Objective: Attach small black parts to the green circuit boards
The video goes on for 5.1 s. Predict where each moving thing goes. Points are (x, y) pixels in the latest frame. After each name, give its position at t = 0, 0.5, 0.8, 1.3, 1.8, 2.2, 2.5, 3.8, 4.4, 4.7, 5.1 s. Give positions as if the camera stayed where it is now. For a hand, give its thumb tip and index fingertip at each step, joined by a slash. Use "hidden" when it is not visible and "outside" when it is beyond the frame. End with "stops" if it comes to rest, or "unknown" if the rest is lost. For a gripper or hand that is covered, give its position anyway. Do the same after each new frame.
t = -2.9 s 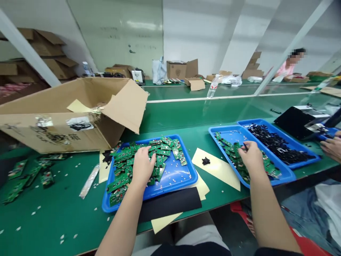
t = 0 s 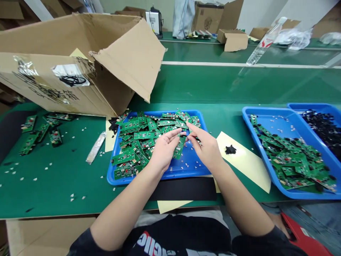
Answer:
green circuit board: (179, 146) (180, 148) (180, 147) (181, 144) (181, 140) (178, 141) (184, 137) (180, 141) (181, 147) (190, 145) (183, 148)
thin black tape strip: (191, 137) (189, 137) (186, 137) (190, 136) (191, 136) (185, 133) (192, 133) (189, 140) (190, 144) (195, 142) (192, 139)
left hand: (183, 138)/(182, 129) (183, 138)/(183, 129) (182, 137)/(182, 129) (185, 135)/(184, 129) (186, 137)/(183, 129) (185, 134)/(181, 132) (188, 138)/(187, 132) (185, 142)/(188, 137) (189, 148)/(193, 140) (189, 147)/(194, 132) (184, 137)/(188, 133)
right hand: (191, 136)/(184, 127) (188, 137)/(182, 134) (187, 139)/(180, 135) (190, 137)/(182, 134) (191, 138)/(185, 125) (190, 137)/(201, 115) (195, 132)/(194, 133) (192, 143)/(189, 141) (191, 145)/(191, 142) (196, 143)/(194, 145) (196, 141)/(191, 146)

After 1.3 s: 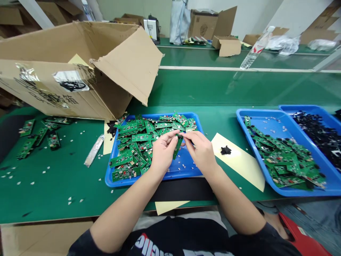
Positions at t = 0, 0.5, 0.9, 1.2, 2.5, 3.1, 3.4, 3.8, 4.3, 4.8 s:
green circuit board: (177, 146) (177, 142) (175, 142) (180, 139) (176, 143) (177, 148) (185, 146) (179, 149) (177, 152) (177, 144)
thin black tape strip: (186, 138) (187, 138) (180, 135) (188, 135) (184, 141) (186, 145) (190, 143) (187, 140) (185, 144) (191, 145)
left hand: (181, 137)/(180, 131) (182, 138)/(180, 131) (181, 136)/(177, 134) (183, 140)/(183, 134) (181, 144)/(184, 139) (185, 150)/(188, 142) (185, 148)/(189, 134) (180, 139)/(184, 135) (185, 145)/(187, 150) (187, 149)/(187, 136)
right hand: (186, 138)/(179, 136) (186, 139)/(181, 127) (185, 139)/(196, 117) (190, 134)/(189, 135) (187, 144)/(184, 143) (187, 146)/(186, 143) (191, 144)/(189, 146) (191, 142)/(187, 147) (191, 143)/(182, 146) (206, 126)/(192, 139)

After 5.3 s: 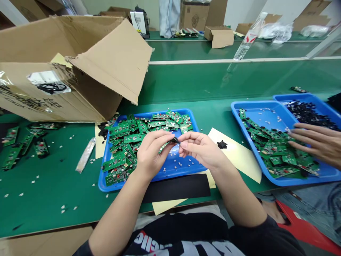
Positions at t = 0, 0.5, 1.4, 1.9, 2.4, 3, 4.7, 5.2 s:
green circuit board: (167, 145) (169, 146) (174, 143) (179, 146) (180, 151) (172, 147) hidden hidden
left hand: (174, 143)/(175, 138) (174, 144)/(176, 141) (178, 147)/(183, 133) (177, 145)/(179, 131) (178, 145)/(180, 138) (170, 136)/(166, 131) (165, 161)/(169, 157) (145, 195)/(136, 190)
right hand: (181, 144)/(180, 141) (180, 146)/(181, 145) (181, 144)/(181, 138) (180, 142)/(179, 139) (181, 142)/(178, 149) (173, 150)/(171, 127) (220, 142)/(221, 144) (228, 145)/(227, 147)

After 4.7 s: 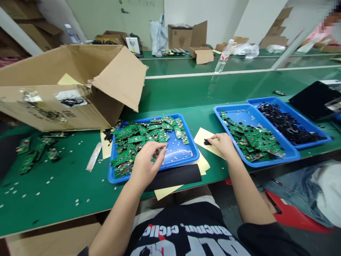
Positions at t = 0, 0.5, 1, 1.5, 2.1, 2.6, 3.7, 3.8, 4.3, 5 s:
thin black tape strip: hidden hidden hidden hidden (156, 195) (183, 175) (244, 149) (252, 145) (219, 148) (179, 130)
black adhesive sheet: (172, 177) (171, 180) (178, 182) (182, 187) (184, 187) (178, 192) (176, 181) stops
left hand: (163, 150)/(165, 148) (148, 184)/(140, 182) (147, 192)/(140, 182) (155, 198)/(152, 201) (156, 197)/(157, 203) (146, 198)/(146, 196) (182, 196)/(177, 175) (185, 190)/(178, 174) (165, 144)/(159, 142) (168, 135)/(166, 129)
right hand: (208, 139)/(209, 141) (213, 141)/(214, 143) (174, 194)/(166, 194) (172, 194)/(165, 196) (155, 194)/(153, 199) (193, 167)/(192, 169) unknown

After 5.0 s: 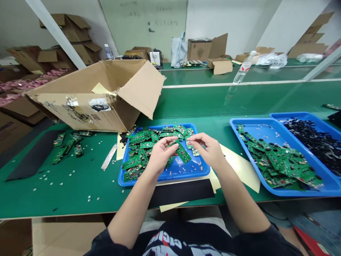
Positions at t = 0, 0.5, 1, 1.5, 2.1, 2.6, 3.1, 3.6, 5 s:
green circuit board: (182, 152) (185, 159) (187, 160) (187, 160) (184, 160) (180, 160) (178, 158) (179, 154) (176, 153)
thin black tape strip: (191, 141) (188, 149) (185, 150) (186, 150) (185, 149) (186, 149) (187, 149) (187, 151) (185, 152)
left hand: (179, 145)/(178, 138) (183, 151)/(184, 145) (184, 153)/(185, 146) (184, 152)/(185, 147) (183, 152)/(185, 147) (182, 151)/(185, 147) (182, 147)/(182, 148) (186, 151)/(184, 153) (182, 153)/(183, 148)
right hand: (191, 143)/(190, 143) (187, 150)/(185, 153) (187, 151)/(185, 154) (188, 151)/(186, 154) (187, 150)/(185, 154) (187, 149)/(185, 137) (183, 152)/(183, 148) (189, 149)/(189, 148) (187, 157)/(183, 153)

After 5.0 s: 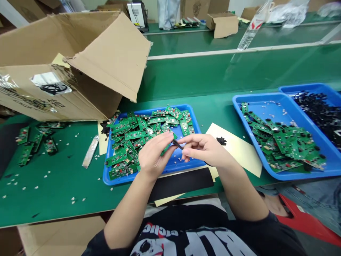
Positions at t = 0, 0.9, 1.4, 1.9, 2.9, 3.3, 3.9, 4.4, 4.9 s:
green circuit board: (167, 147) (171, 146) (175, 152) (171, 152) (160, 143) (159, 146) (166, 147) (171, 150) (173, 146)
thin black tape strip: (178, 145) (180, 144) (181, 141) (180, 144) (195, 147) (181, 148) (176, 146) (179, 150) (184, 145)
left hand: (175, 146)/(176, 140) (178, 151)/(177, 141) (172, 144)/(179, 135) (178, 143)/(174, 149) (170, 142)/(167, 131) (168, 147)/(170, 140) (173, 149)/(173, 144) (180, 154)/(179, 146) (178, 152)/(179, 139)
right hand: (181, 152)/(177, 146) (182, 144)/(180, 147) (181, 143)/(180, 144) (185, 142)/(182, 143) (240, 132)/(241, 121) (228, 128)/(219, 124) (177, 148)/(176, 144) (178, 152)/(181, 152) (181, 147)/(180, 151)

